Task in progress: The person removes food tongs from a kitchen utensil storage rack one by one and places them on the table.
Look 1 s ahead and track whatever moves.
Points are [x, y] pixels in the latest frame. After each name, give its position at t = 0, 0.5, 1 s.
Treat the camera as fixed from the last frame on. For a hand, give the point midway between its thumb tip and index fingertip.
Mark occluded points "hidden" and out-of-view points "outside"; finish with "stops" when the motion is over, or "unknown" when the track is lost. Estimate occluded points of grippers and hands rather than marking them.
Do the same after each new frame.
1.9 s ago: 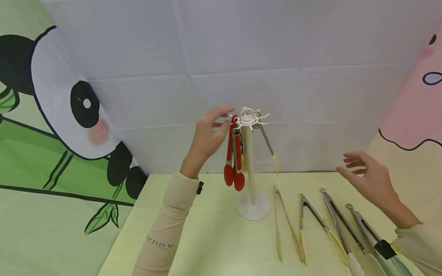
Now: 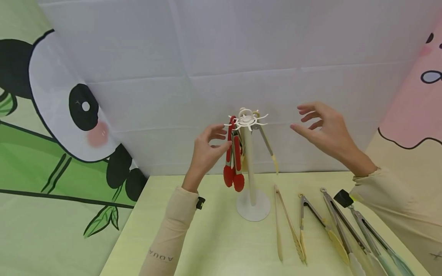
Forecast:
left hand: [222, 134] [227, 141] [229, 145]
right hand: [288, 118] [268, 109] [249, 109]

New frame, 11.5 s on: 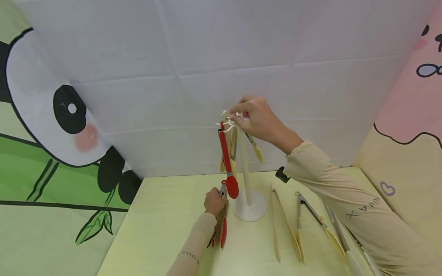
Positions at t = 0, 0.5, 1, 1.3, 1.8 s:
left hand: [217, 197] [208, 189] [208, 183] [208, 179] [206, 167]

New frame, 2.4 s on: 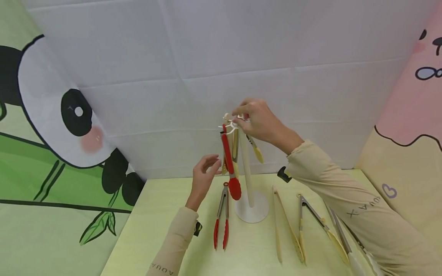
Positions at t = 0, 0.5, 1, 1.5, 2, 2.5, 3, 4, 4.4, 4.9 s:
large red silicone tongs: [229, 161] [229, 161] [228, 161] [231, 162] [229, 164] [226, 165] [224, 164] [213, 168] [210, 174] [206, 182]
left hand: [214, 159] [219, 154] [221, 152] [224, 152] [222, 153] [220, 155] [218, 153] [206, 158] [204, 162] [201, 168]

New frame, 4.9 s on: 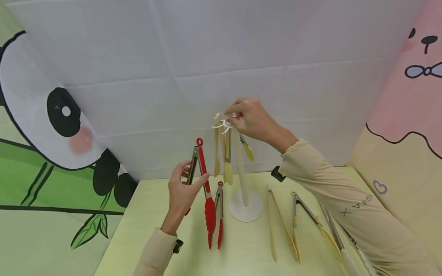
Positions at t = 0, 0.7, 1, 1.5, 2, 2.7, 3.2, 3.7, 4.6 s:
large red silicone tongs: [200, 182] [193, 188] [191, 190] [191, 194] [192, 196] [193, 202] [194, 205] [195, 208] [197, 211]
left hand: [195, 168] [188, 173] [187, 174] [186, 177] [187, 180] [189, 185] [190, 189] [191, 192] [194, 196]

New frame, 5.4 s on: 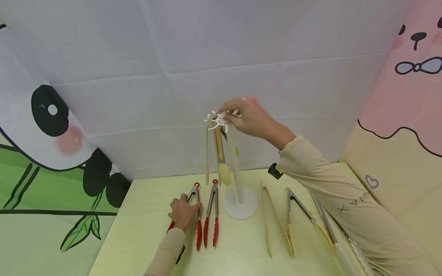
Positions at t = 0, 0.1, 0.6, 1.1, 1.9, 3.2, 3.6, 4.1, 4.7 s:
large red silicone tongs: [191, 213] [190, 213] [190, 213] [190, 212] [193, 222] stops
left hand: [188, 200] [188, 200] [188, 201] [188, 201] [187, 191] [193, 175] [195, 169] [200, 161] [205, 152]

